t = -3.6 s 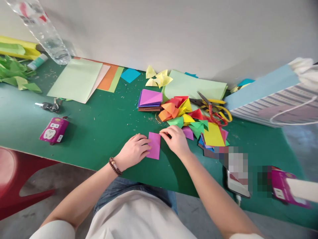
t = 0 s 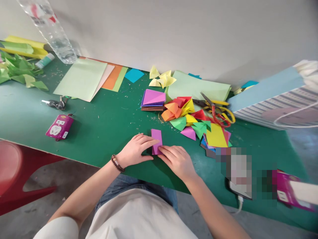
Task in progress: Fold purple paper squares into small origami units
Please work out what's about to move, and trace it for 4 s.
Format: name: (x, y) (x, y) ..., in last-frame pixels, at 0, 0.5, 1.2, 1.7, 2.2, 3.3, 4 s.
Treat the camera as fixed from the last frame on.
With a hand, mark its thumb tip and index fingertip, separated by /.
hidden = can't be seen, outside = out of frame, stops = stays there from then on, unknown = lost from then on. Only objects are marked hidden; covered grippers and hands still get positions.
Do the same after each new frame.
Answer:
purple paper square: (157, 142) (161, 154) (161, 151) (160, 151) (161, 152) (156, 151) (156, 147)
left hand: (154, 159)/(160, 142) (160, 150)/(161, 148) (160, 157)/(166, 146) (159, 157)/(166, 150) (158, 157)/(165, 150) (155, 163)/(154, 156) (158, 163)/(160, 154)
right hand: (160, 155)/(158, 149) (175, 154)/(168, 154) (172, 155)/(172, 156) (170, 159)/(166, 155) (172, 162)/(167, 152) (169, 156)/(165, 155) (160, 142)/(161, 140)

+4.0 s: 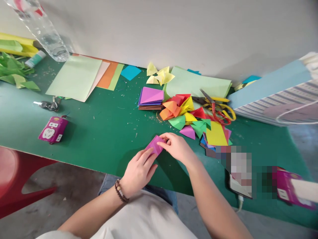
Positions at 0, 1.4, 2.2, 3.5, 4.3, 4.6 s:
left hand: (156, 165)/(158, 155) (150, 159)/(153, 157) (146, 158)/(151, 157) (145, 155)/(149, 156) (146, 155)/(151, 155) (149, 159)/(152, 156)
right hand: (158, 142)/(159, 140) (155, 137)/(156, 139) (155, 137)/(156, 138) (160, 141)/(158, 141) (154, 166)/(154, 169) (168, 155)/(168, 153)

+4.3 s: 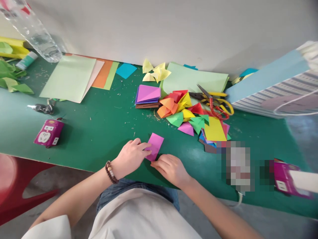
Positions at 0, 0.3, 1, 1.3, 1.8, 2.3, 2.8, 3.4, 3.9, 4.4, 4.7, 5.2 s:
purple paper square: (154, 147) (151, 147) (151, 147) (151, 148) (151, 148) (151, 148) (151, 148) (151, 148) (151, 147) (151, 144) (151, 135) (151, 137)
left hand: (145, 154)/(150, 154) (148, 158)/(151, 155) (149, 159)/(151, 155) (149, 160)/(150, 156) (149, 160)/(151, 156) (150, 160)/(152, 156) (150, 159)/(151, 156) (150, 159)/(152, 154) (149, 160)/(151, 155) (143, 148)/(149, 141) (150, 144)/(150, 134) (144, 138)/(154, 133)
right hand: (153, 165)/(154, 168) (167, 153)/(167, 151) (158, 141)/(162, 143) (159, 134)/(163, 136) (157, 137)/(157, 139) (157, 148)/(157, 151) (159, 158)/(159, 162) (160, 152)/(160, 153) (159, 132)/(161, 133) (156, 135)/(149, 131) (157, 130)/(158, 127) (160, 130)/(158, 132)

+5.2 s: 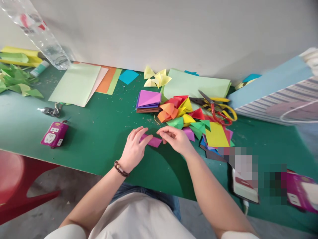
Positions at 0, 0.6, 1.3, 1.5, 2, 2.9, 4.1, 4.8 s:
purple paper square: (151, 141) (146, 142) (146, 137) (145, 136) (150, 141) (149, 139) stops
left hand: (143, 142)/(153, 137) (142, 144)/(145, 146) (137, 144)/(141, 148) (139, 143)/(143, 145) (148, 147)/(153, 143) (145, 158)/(150, 153) (147, 157)/(152, 149) (148, 151)/(150, 141)
right hand: (159, 134)/(158, 136) (161, 144)/(150, 143) (162, 142)/(149, 138) (156, 143)/(149, 136) (164, 148)/(156, 148) (153, 142)/(157, 144) stops

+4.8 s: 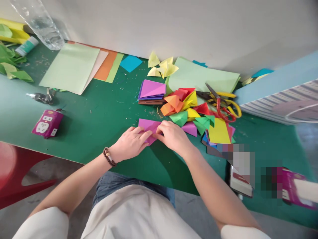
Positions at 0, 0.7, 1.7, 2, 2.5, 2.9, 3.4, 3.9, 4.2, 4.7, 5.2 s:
left hand: (149, 144)/(151, 134) (146, 140)/(151, 135) (150, 149)/(153, 141) (151, 149)/(151, 140) (152, 152)/(152, 142) (151, 151)/(152, 141) (152, 152)/(152, 141) (150, 152)/(152, 142) (150, 152)/(150, 143) (139, 139)/(149, 140) (152, 153)/(151, 141)
right hand: (154, 134)/(158, 136) (150, 145)/(152, 148) (158, 142)/(158, 143) (162, 136)/(162, 136) (159, 132)/(159, 134) (153, 144)/(154, 148) (159, 143)/(156, 143) (159, 140)/(156, 140) (165, 133)/(163, 133) (164, 136)/(159, 133) (165, 143)/(158, 142)

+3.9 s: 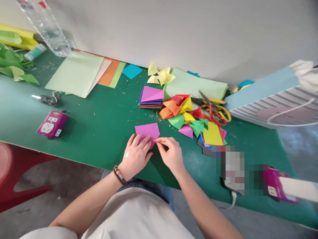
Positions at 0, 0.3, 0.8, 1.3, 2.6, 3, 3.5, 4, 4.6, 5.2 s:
purple paper square: (148, 135) (148, 136) (149, 129) (151, 133) (152, 133) stops
left hand: (151, 152)/(153, 143) (151, 152)/(151, 144) (140, 139)/(150, 141) (153, 153)/(152, 142) (150, 161)/(154, 144) stops
right hand: (159, 141)/(157, 141) (165, 134)/(163, 134) (164, 137)/(159, 135) (165, 144)/(158, 143) (155, 136)/(159, 138) (156, 137)/(160, 138) (156, 137)/(158, 135) (155, 136)/(159, 138) (159, 139)/(159, 142) (153, 145)/(154, 149)

